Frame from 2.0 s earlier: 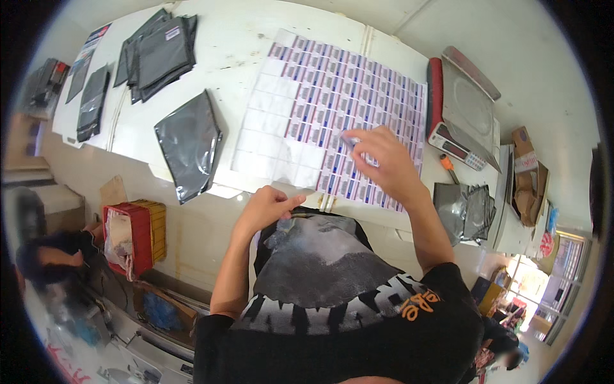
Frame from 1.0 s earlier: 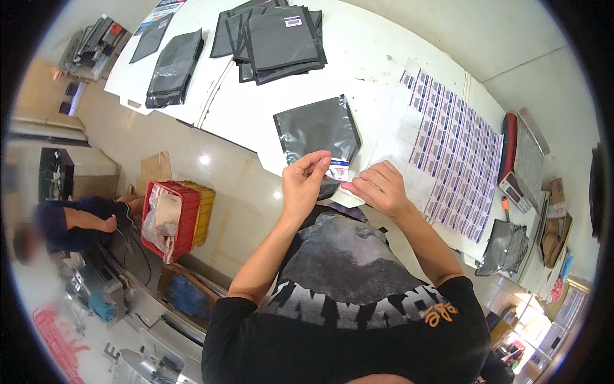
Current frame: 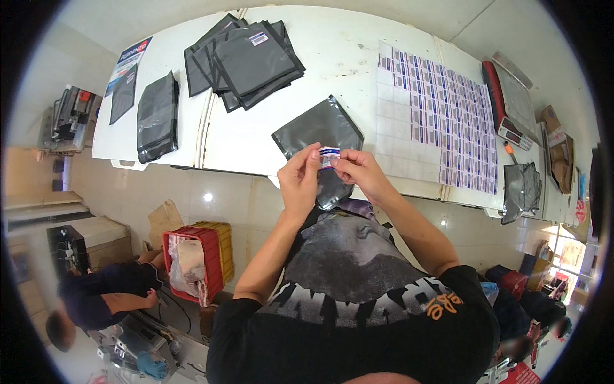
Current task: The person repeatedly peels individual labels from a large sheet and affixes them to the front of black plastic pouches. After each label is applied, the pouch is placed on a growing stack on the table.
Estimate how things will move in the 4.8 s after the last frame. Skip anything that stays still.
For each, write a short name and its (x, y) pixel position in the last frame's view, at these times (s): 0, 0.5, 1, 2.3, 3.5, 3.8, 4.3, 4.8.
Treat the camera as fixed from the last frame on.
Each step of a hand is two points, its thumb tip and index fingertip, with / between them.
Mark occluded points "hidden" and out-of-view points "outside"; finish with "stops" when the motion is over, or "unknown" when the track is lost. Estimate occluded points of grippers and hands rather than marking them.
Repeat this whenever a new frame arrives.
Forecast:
black plastic pouch: (319, 132) (319, 132) (329, 156) (333, 157) stops
small printed label: (329, 157) (332, 120) stops
left hand: (320, 155)/(318, 147) (325, 114)/(321, 113) (323, 118)/(322, 115) (332, 123)/(325, 116) (326, 119)/(318, 112) (326, 119)/(318, 111) (323, 119)/(317, 109) (332, 135)/(324, 122)
right hand: (334, 160)/(334, 168) (339, 123)/(340, 128) (356, 152)/(357, 116) (345, 120)/(351, 112) (343, 123)/(350, 106) (343, 123)/(350, 106) (344, 126)/(349, 112) (343, 126)/(335, 116)

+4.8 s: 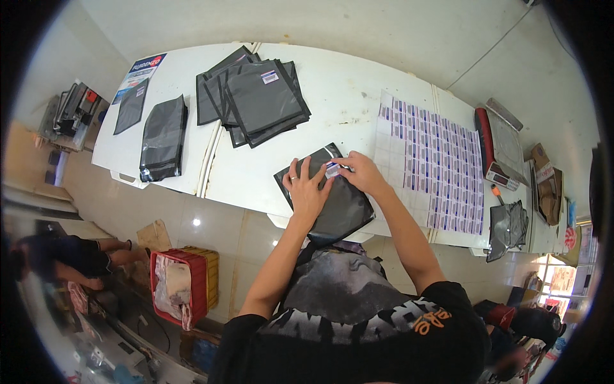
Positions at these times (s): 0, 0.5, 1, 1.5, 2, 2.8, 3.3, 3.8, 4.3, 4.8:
black plastic pouch: (334, 199) (333, 199) (333, 200) (338, 202) (337, 193) (284, 90) (256, 101) stops
black plastic pouch: hidden hidden hidden hidden hidden hidden hidden (164, 128) (157, 147) (262, 190)
small printed label: (332, 169) (333, 169) (334, 169) (340, 169) (331, 163) (291, 65) (260, 80) stops
left hand: (331, 179)/(324, 167) (331, 179)/(322, 166) (330, 180)/(324, 167) (341, 183)/(333, 164) (324, 174)/(307, 156) (274, 245)/(267, 240) (220, 219)/(218, 215) (174, 153)/(171, 150) (168, 169)/(165, 170) (301, 200)/(300, 197)
right hand: (341, 171)/(335, 161) (345, 170)/(341, 153) (344, 166)/(345, 148) (354, 170)/(355, 145) (357, 168)/(357, 156) (300, 78)/(305, 67) (308, 202)/(299, 189) (301, 205)/(295, 193) (300, 203)/(295, 191) (322, 172)/(317, 159)

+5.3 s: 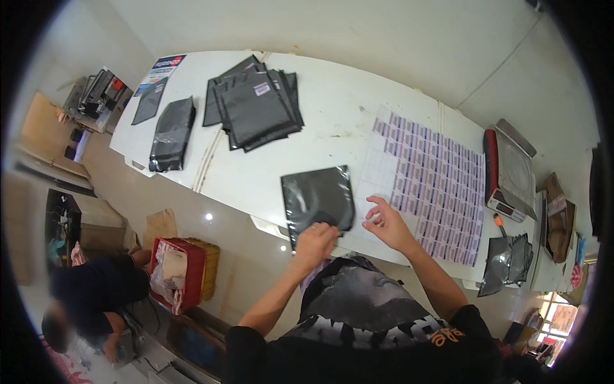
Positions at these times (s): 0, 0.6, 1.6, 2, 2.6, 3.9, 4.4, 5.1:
large sheet of labels: (424, 187) (424, 187) (432, 196) (437, 193) (448, 195) (455, 199) (454, 198) (449, 197)
left hand: (336, 237)/(336, 234) (337, 242)/(338, 246) (379, 220)/(377, 214) (391, 218)/(381, 209) (404, 217)/(399, 220) (410, 215)/(403, 222) (404, 217)/(399, 226) (404, 212)/(392, 203)
right hand: (365, 225)/(369, 201) (411, 259)/(413, 247) (403, 257)/(403, 249) (407, 214)/(407, 208) (413, 219)/(413, 214) (422, 217)/(420, 211) (416, 218)/(417, 212) (419, 211)/(417, 207)

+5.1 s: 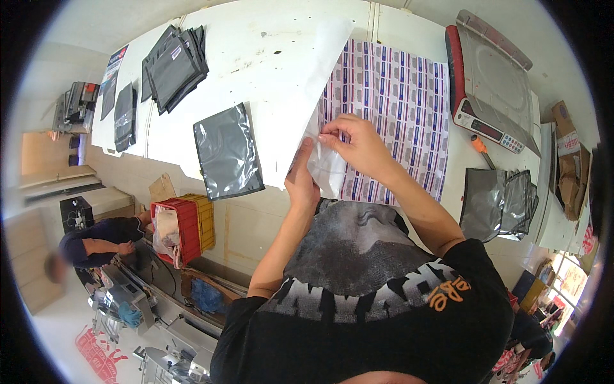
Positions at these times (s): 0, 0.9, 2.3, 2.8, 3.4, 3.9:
small printed label: (323, 137) (351, 123) (244, 157) (262, 131) (276, 129) (278, 127)
large sheet of labels: (372, 117) (362, 115) (340, 114) stops
left hand: (307, 141)/(299, 132) (283, 146)/(303, 135) (226, 160)/(223, 150) (240, 130)/(238, 121) (251, 123)/(247, 112) (251, 122)/(245, 112)
right hand: (325, 138)/(326, 134) (363, 122)/(363, 123) (238, 165)/(241, 156) (252, 137)/(257, 139) (267, 132)/(275, 136) (269, 130)/(279, 135)

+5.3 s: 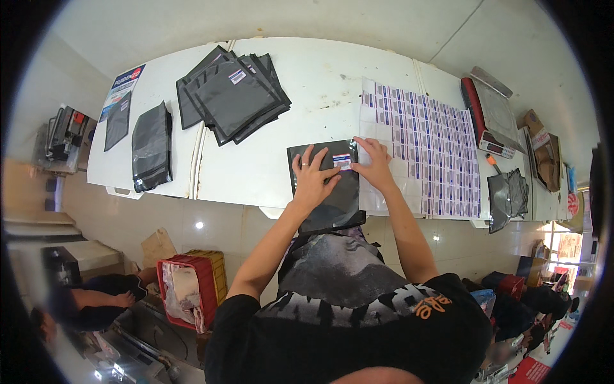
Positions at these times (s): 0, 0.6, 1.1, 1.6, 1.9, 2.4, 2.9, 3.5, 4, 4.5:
black plastic pouch: (331, 194) (326, 185) (248, 97) stops
black plastic pouch: hidden hidden hidden (153, 145) (154, 143) (146, 161) (249, 168) (327, 157) (335, 177) (335, 177)
small printed label: (342, 162) (339, 158) (252, 76) stops
left hand: (336, 177)/(336, 168) (309, 155)/(304, 151) (215, 83)/(206, 73) (161, 165)/(154, 162) (163, 160)/(157, 159) (149, 190)/(146, 191) (290, 190)/(283, 192) (351, 195)/(339, 198) (404, 208)/(405, 209) (412, 206)/(415, 209)
right hand: (354, 168)/(355, 140) (359, 185)/(361, 170) (363, 189)/(363, 176) (362, 195)/(356, 189) (365, 195)/(358, 190) (360, 193)/(355, 188) (359, 195)/(352, 188) (415, 188)/(413, 184) (442, 186)/(443, 182) (431, 206)/(430, 203)

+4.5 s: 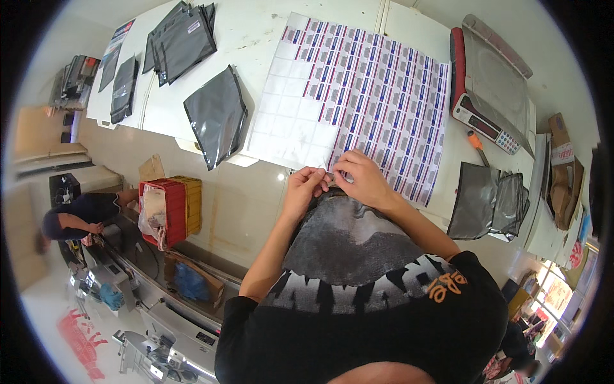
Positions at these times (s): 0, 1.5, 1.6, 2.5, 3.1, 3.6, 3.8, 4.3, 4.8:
small printed label: (334, 167) (344, 169) (344, 169) (346, 168) (346, 168) (361, 156) (375, 146) (339, 160) (317, 162)
left hand: (320, 170)/(325, 174) (339, 171)/(343, 175) (339, 171)/(342, 175) (342, 172)/(344, 178) (340, 173)/(343, 181) (334, 168)/(339, 176) (332, 168)/(337, 177) (322, 160)/(327, 152) (304, 162)/(305, 155)
right hand: (337, 176)/(338, 172) (349, 173)/(348, 171) (350, 174)/(348, 173) (352, 171)/(351, 171) (348, 171)/(352, 172) (373, 154)/(376, 156) (385, 143)/(385, 145) (355, 178)/(353, 170) (330, 184)/(320, 180)

